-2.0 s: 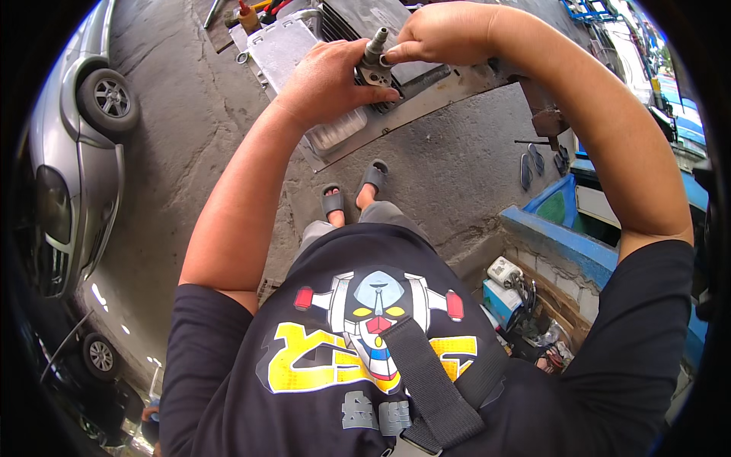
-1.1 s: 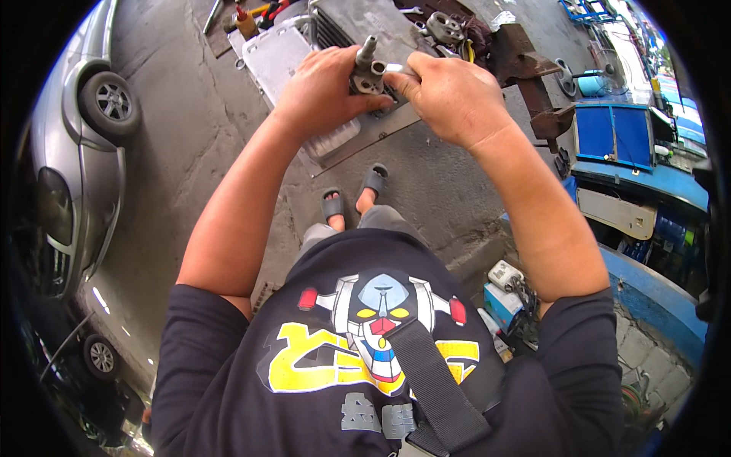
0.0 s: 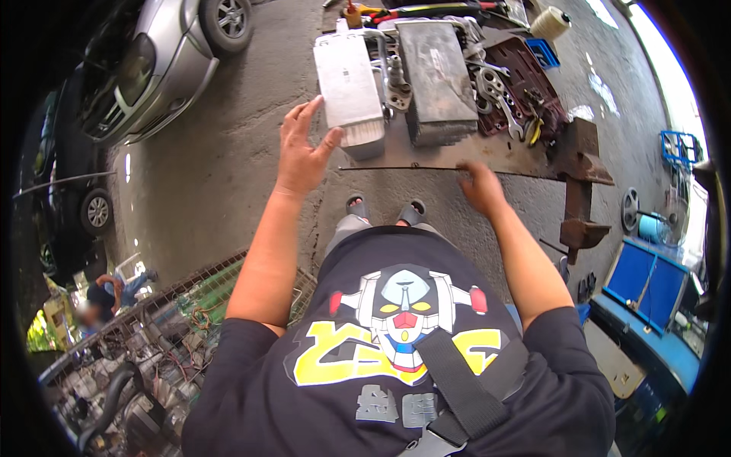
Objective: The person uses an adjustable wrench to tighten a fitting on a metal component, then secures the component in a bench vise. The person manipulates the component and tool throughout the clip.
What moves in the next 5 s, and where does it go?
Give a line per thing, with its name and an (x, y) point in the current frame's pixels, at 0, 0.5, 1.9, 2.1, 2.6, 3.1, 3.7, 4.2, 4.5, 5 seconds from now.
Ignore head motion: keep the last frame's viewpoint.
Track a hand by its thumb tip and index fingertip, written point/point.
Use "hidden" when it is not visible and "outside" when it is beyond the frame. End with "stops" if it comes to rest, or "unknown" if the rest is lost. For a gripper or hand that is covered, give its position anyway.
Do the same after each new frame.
left hand: (342, 130)/(311, 94) (385, 137)/(343, 80) (394, 128)/(388, 77) (394, 117)/(395, 75) (392, 114)/(400, 80) (385, 114)/(393, 89) (402, 124)/(400, 91) (394, 124)/(403, 77) (308, 84)/(293, 56) (313, 244)/(303, 235)
right hand: (458, 177)/(459, 161) (433, 146)/(489, 104) (394, 72)/(400, 54) (375, 61)/(368, 64) (363, 58)/(372, 83) (362, 66)/(369, 92) (457, 128)/(464, 95) (467, 273)/(468, 277) (469, 273)/(470, 277) (466, 227)/(472, 225)

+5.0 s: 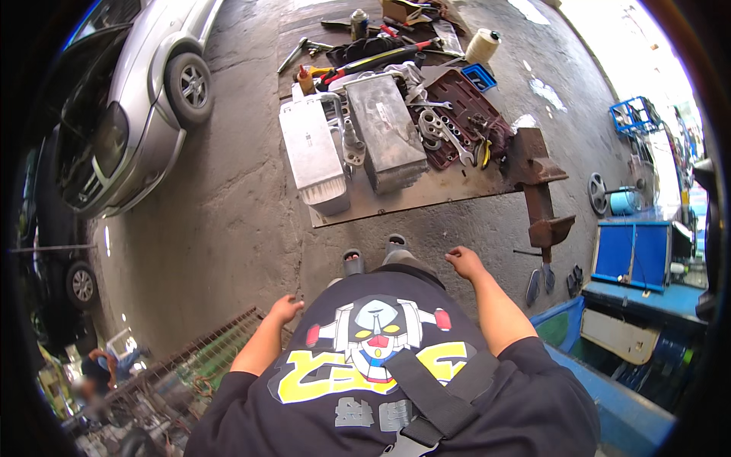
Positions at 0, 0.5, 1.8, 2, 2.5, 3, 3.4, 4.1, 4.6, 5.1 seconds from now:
adjustable wrench: hidden hidden hidden hidden hidden hidden hidden outside (470, 400) (498, 276)
left hand: (302, 302)/(291, 296) (320, 317)/(316, 316) unknown
right hand: (443, 257)/(449, 255) (391, 263)/(391, 255) unknown

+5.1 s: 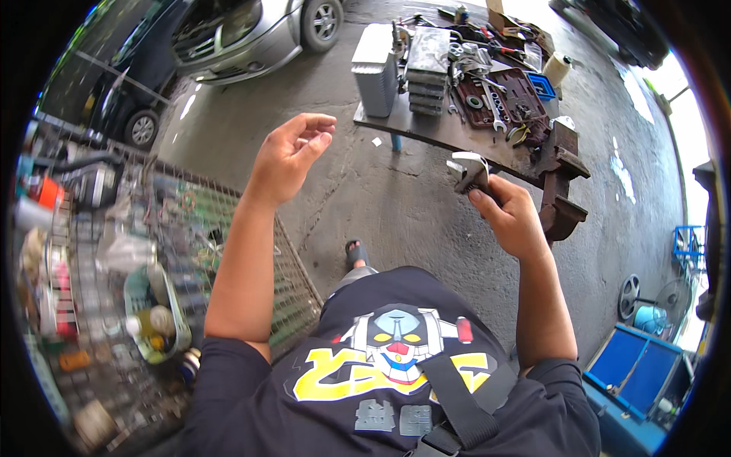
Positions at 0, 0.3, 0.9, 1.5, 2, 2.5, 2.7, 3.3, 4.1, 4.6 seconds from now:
silver evaporator core with pipe fitting: (375, 66) (375, 66) (394, 82) (397, 86) (395, 86) (395, 85) (396, 87) (397, 88) (396, 88) (386, 80)
adjustable wrench: (477, 181) (460, 158) (421, 105) (420, 94) stops
left hand: (325, 136)/(331, 125) (358, 62)/(367, 51) (417, 55)/(422, 45) (418, 55)/(421, 45) (418, 55)/(421, 45) (417, 55)/(421, 45) (417, 55)/(421, 45) (417, 59)/(422, 49) (416, 60)/(420, 51) (401, 71)/(411, 67)
right hand: (469, 193)/(477, 200) (447, 156)/(455, 169) (406, 100)/(413, 115) (408, 92)/(413, 102) (408, 91)/(415, 102) (407, 91)/(414, 98) (405, 89)/(411, 97) (407, 89)/(413, 94) (400, 90)/(398, 105) (402, 91)/(401, 104)

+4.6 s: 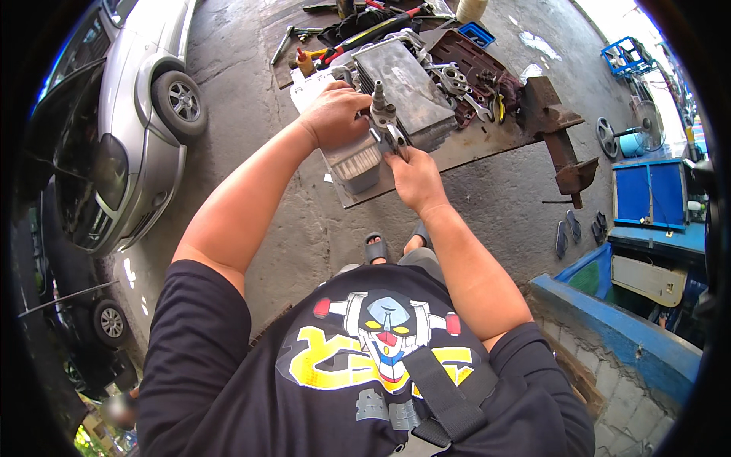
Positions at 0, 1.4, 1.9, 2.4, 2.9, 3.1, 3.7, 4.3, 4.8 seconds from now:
adjustable wrench: (395, 139) (394, 143) (394, 144) (403, 166) (402, 165) (401, 165) (404, 163) (417, 203) (460, 243)
left hand: (365, 124)/(367, 110) (368, 133)/(370, 114) (343, 75)/(334, 75) (338, 80)/(340, 81) (341, 75)/(339, 78) (337, 76)/(335, 77) (343, 74)/(334, 76) (357, 71)/(342, 73) (348, 67)/(343, 63)
right hand: (387, 152)/(391, 164) (388, 159)/(392, 164) (381, 157)/(385, 160) (399, 194)/(406, 210) (399, 195)/(405, 208) (398, 193)/(404, 205) (396, 186)/(403, 201) (414, 216)/(419, 225) (455, 253)/(457, 263)

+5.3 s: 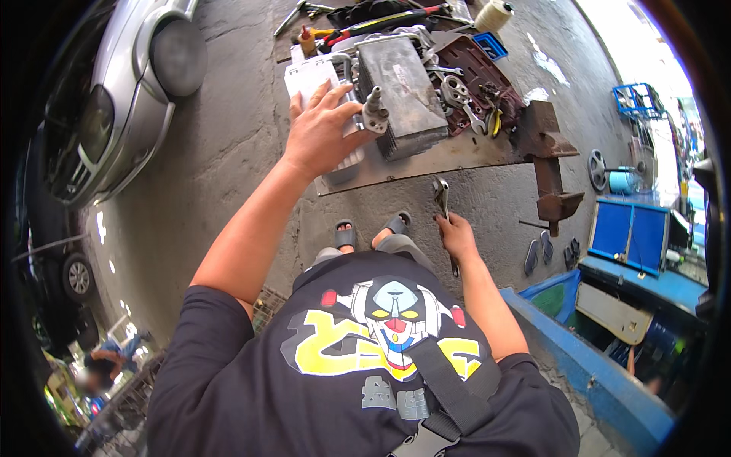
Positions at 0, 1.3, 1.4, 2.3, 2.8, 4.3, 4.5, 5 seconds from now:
silver evaporator core with pipe fitting: (326, 117) (321, 112) (320, 112) (318, 113) (318, 111) (337, 122) (335, 123) (336, 129)
adjustable wrench: (445, 215) (480, 145) (480, 139) (475, 91) stops
left hand: (369, 138)/(359, 110) (351, 138)/(342, 115) (352, 138)/(343, 115) (350, 143)/(334, 126) (359, 153)/(346, 116) (367, 124)/(380, 119) stops
right hand: (435, 218)/(439, 231) (475, 161)/(482, 142) (476, 154)/(481, 135) (443, 195)/(443, 184) (439, 206)/(441, 200) (381, 141)/(399, 141) (375, 142)/(397, 140) (373, 153)/(395, 147)

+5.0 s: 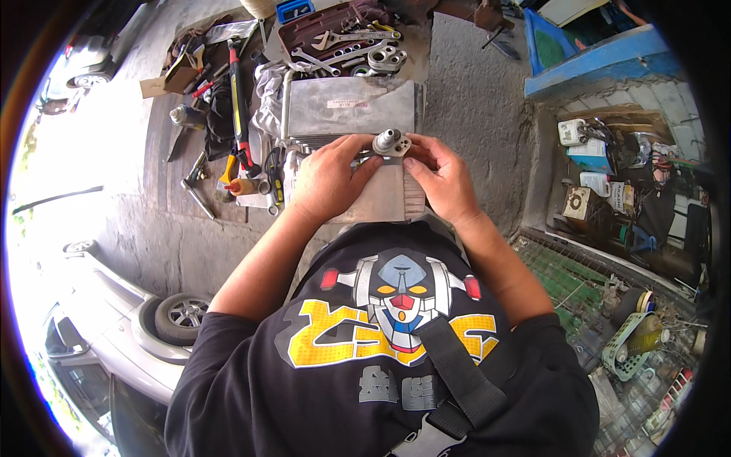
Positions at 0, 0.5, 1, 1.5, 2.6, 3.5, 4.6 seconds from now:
adjustable wrench: (346, 38) (346, 38) (346, 38) (349, 37) (437, 155) (420, 146) (422, 147)
left hand: (376, 162)/(371, 142) (377, 170)/(371, 149) (380, 182)/(374, 155) (377, 183)/(374, 152) (375, 162)/(370, 142) (376, 157)/(371, 141) (399, 167)/(381, 136)
right hand: (405, 162)/(404, 139) (424, 86)/(425, 78) (381, 34)/(377, 28) (367, 32)/(386, 34) (432, 170)/(436, 156) (420, 157)/(425, 142) (425, 163)/(424, 145)

